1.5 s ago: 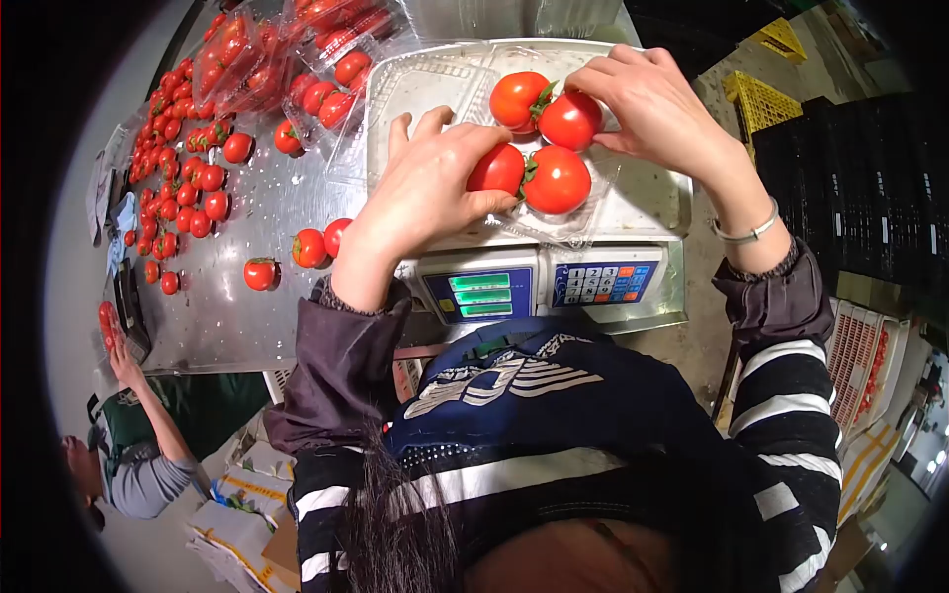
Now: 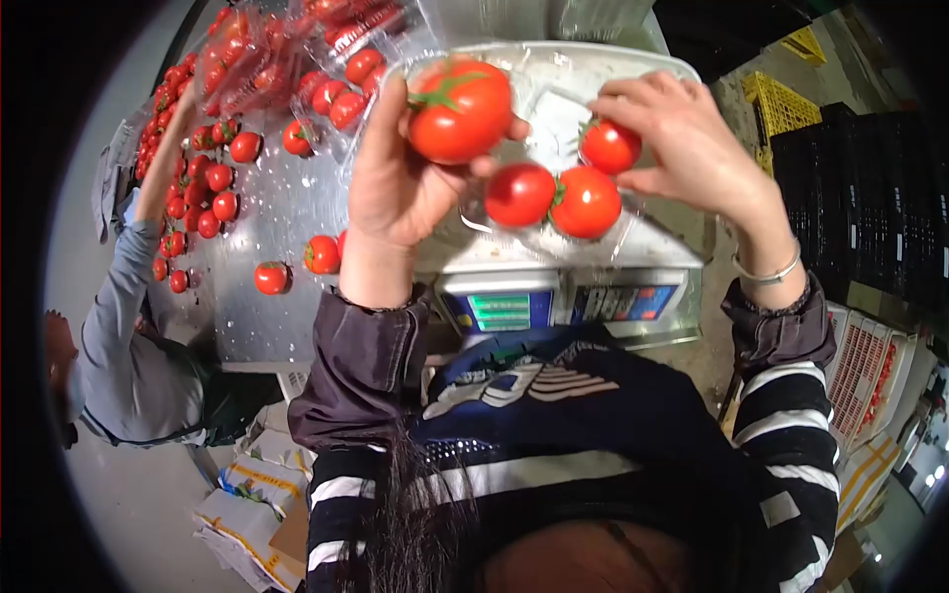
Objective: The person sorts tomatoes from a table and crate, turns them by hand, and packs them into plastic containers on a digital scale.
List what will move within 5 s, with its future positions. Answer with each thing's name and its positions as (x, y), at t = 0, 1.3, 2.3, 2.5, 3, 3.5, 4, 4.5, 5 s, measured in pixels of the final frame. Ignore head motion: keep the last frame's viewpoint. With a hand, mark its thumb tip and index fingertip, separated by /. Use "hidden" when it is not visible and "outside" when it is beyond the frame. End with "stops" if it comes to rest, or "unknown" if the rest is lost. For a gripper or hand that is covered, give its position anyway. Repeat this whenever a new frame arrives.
red tomato with star-shaped stem: (460, 111) (452, 168) (436, 164) (438, 165) (439, 167) (440, 169) (439, 200) (410, 233) (413, 234)
smooth red tomato: (609, 145) (609, 133) (612, 160) (610, 151) (602, 143) (567, 136) (562, 133) (553, 130) (541, 122)
left hand: (407, 74)/(472, 58) (370, 164)/(419, 120) (368, 164)/(417, 124) (375, 166)/(413, 128) unknown
right hand: (628, 167)/(606, 115) (549, 238)/(536, 172) (608, 172)/(595, 131) (628, 170)/(591, 125) (663, 137)/(636, 94) (601, 142)/(556, 99) (557, 153)/(556, 91) (551, 132)/(555, 98) (540, 133)/(545, 82)

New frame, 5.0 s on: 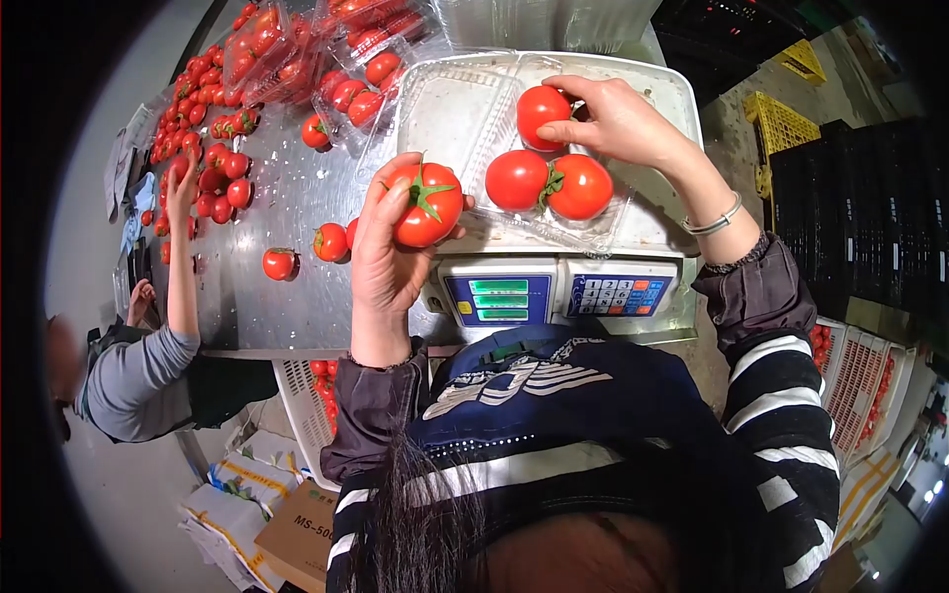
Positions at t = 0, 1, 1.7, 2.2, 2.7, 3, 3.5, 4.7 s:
red tomato with star-shaped stem: (424, 205) (494, 246) (506, 277) (494, 254) (478, 304) (470, 330) (430, 390) (379, 422)
smooth red tomato: (543, 117) (516, 143) (525, 175) (532, 156) (532, 210) (517, 243) (391, 335) (345, 373)
left hand: (395, 184)/(414, 156) (463, 172)/(495, 146) (520, 222)/(520, 141) (470, 173)/(504, 153) (456, 237)/(529, 173) (434, 229)/(525, 205) (339, 289)/(460, 277) (322, 375)/(373, 362)
right hand: (542, 126)/(548, 84) (553, 169)/(536, 89) (549, 232)/(534, 160) (535, 205)/(533, 114) (549, 256)/(567, 205) (546, 297)/(555, 237) (445, 370)/(373, 339) (346, 406)/(338, 339)

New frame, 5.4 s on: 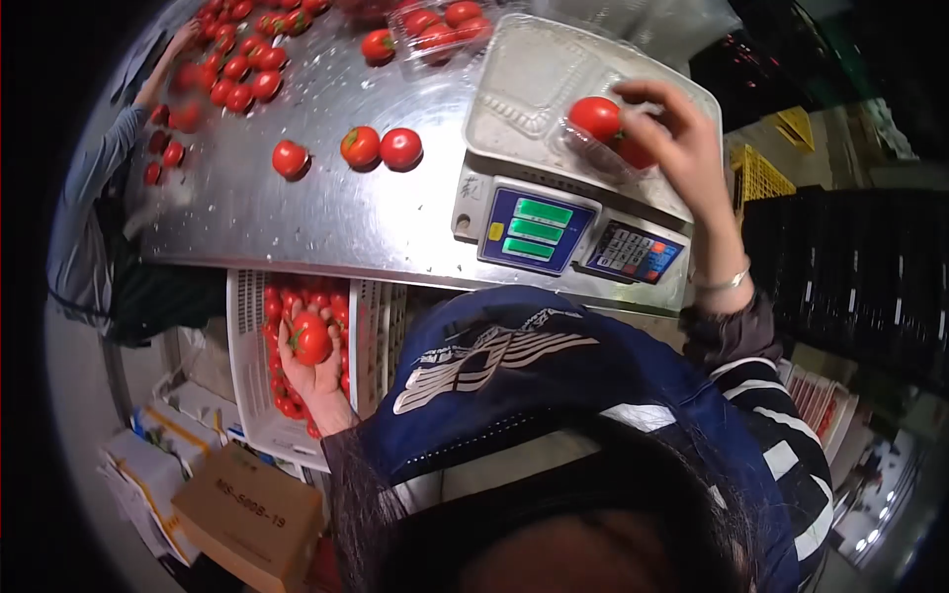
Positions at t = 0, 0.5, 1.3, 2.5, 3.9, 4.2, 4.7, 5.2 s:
red tomato with star-shaped stem: (310, 338) (384, 213) (330, 191) (366, 192) (356, 177) (374, 195) (358, 187) (353, 187)
red tomato with yellowish stem: hidden hidden hidden outside (274, 8) (222, 22) (211, 27) (200, 19)
left hand: (277, 316)/(299, 292) (346, 201)/(375, 177) (249, 165)/(267, 154) outside (298, 5)/(302, 1) (231, 18)/(254, 8) (222, 41)/(214, 7) (196, 25)/outside
right hand: (620, 123)/(612, 92) (580, 115)/(589, 71) (315, 197)/(329, 182) (363, 194)/(366, 179) (346, 184)/(354, 170) (375, 178)/(385, 174) (347, 195)/(362, 176) (342, 194)/(359, 174)

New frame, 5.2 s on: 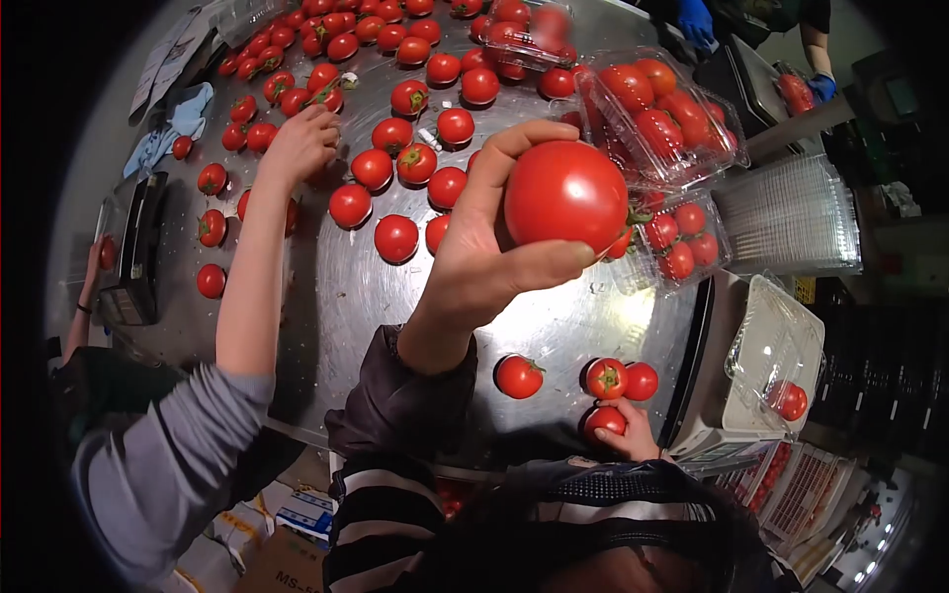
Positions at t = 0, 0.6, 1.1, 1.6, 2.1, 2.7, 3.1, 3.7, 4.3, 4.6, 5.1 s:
red tomato with yellowish stem: (565, 200) (538, 211) (553, 240) (558, 338) stops
orange tomato with long sepals: hidden hidden hidden hidden hidden hidden hidden hidden (352, 24) (373, 44) (452, 131)
round red tomato: hidden hidden hidden hidden hidden (382, 129) (436, 164) (410, 177) (410, 177) (410, 177) hidden
round red tomato: (350, 205) (350, 205) (350, 205) (350, 205) (377, 215) (405, 266) (405, 266) (405, 266) hidden hidden hidden
left hand: (582, 240)/(557, 122) (467, 153)/(563, 147) (565, 242)/(562, 230) (513, 231)/(517, 206) (394, 202)/(366, 176) (391, 141)/(372, 114) (446, 167)/(436, 151) (420, 148)/(420, 141) (436, 48)/(433, 40) (428, 65)/(424, 51) (419, 90)/(470, 101)
right hand: (596, 433)/(603, 406) (595, 431)/(602, 406) (596, 431)/(601, 405) (596, 429)/(600, 404) (596, 431)/(602, 406) (598, 428)/(603, 403) (599, 428)/(603, 402) (599, 428)/(603, 404) (629, 340)/(628, 317) (611, 347)/(607, 328) (600, 425)/(603, 403)

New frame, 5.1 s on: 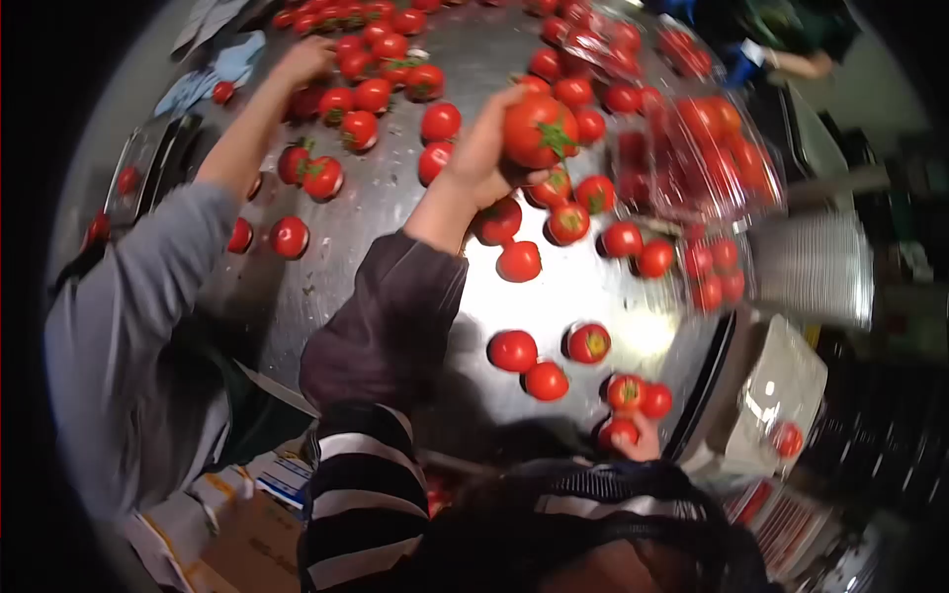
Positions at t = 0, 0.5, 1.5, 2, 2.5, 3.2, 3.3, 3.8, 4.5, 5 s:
red tomato with star-shaped stem: (618, 434) (629, 443) (635, 439) (638, 436) (638, 436) (638, 436) (638, 436) (715, 476) (831, 438) (810, 419)
orange tomato with long sepals: (540, 130) (706, 394) (790, 527) (799, 528) (833, 489) (805, 416) (804, 416) (804, 415) (805, 417) (809, 421)
left hand: (516, 82)/(561, 105) (728, 436)/(739, 350) (778, 537)/(817, 527) (806, 547)/(825, 518) (780, 476)/(793, 453) (764, 479)/(781, 468) (739, 474)/(756, 464) (724, 495)/(726, 461) (836, 455)/(840, 415) (803, 426)/(821, 407)
right hand: (612, 437)/(619, 416) (624, 458)/(638, 432) (800, 555)/(806, 504) (814, 530)/(808, 507) (837, 504)/(844, 472) (806, 422)/(818, 403) (805, 424)/(817, 403) (806, 424)/(816, 403) (805, 431)/(817, 407) (811, 433)/(823, 411)

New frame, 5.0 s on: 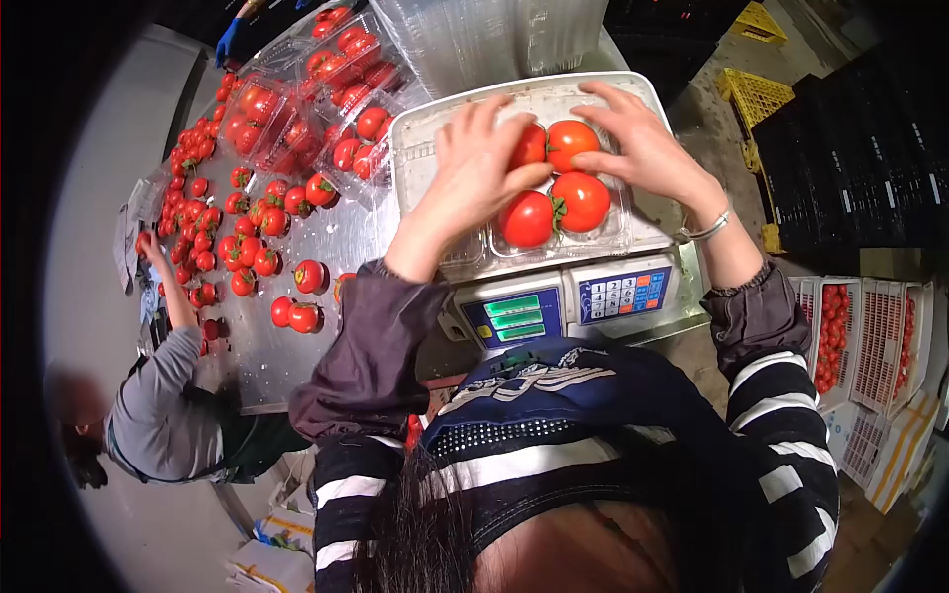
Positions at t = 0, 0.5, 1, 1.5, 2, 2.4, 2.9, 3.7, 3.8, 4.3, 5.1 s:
red tomato with star-shaped stem: (523, 145) (518, 160) (518, 160) (518, 160) (505, 154) (476, 149) (478, 139) (478, 139) (478, 139) (478, 139) (483, 149)
deep red tomato with leafy stem: (526, 218) (526, 218) (526, 218) (526, 218) (454, 206) (438, 216) (484, 212) (463, 196) (442, 198) (420, 204) (399, 238)
orange-red tomato with green stem: (578, 202) (578, 202) (578, 202) (578, 202) (504, 225) (494, 227) (538, 195) (531, 198) (533, 197) (539, 198) (496, 214)
clear plastic clamshell container: (550, 181) (550, 181) (550, 181) (550, 181) (502, 190) (484, 193) (511, 174) stops
orange tomato with long sepals: (572, 147) (570, 152) (570, 152) (570, 152) (543, 185) (522, 177) (533, 137) (533, 137) (533, 137) (533, 137) hidden
left hand: (526, 164)/(516, 115) (355, 298)/(339, 280) (379, 341)/(357, 320) (488, 292)/(508, 273) (419, 202)/(419, 195) (410, 231)/(393, 216) (472, 271)/(460, 243) (484, 218)/(446, 159) (458, 210)/(426, 162) (393, 199)/(419, 171) (412, 263)/(392, 190)
right hand: (582, 158)/(582, 112) (702, 182)/(699, 164) (691, 197)/(681, 178) (605, 104)/(601, 93) (597, 185)/(597, 160) (565, 168)/(567, 141) (580, 134)/(572, 90) (542, 208)/(526, 181) (549, 208)/(535, 178) (556, 224)/(536, 187) (490, 160)/(485, 129)

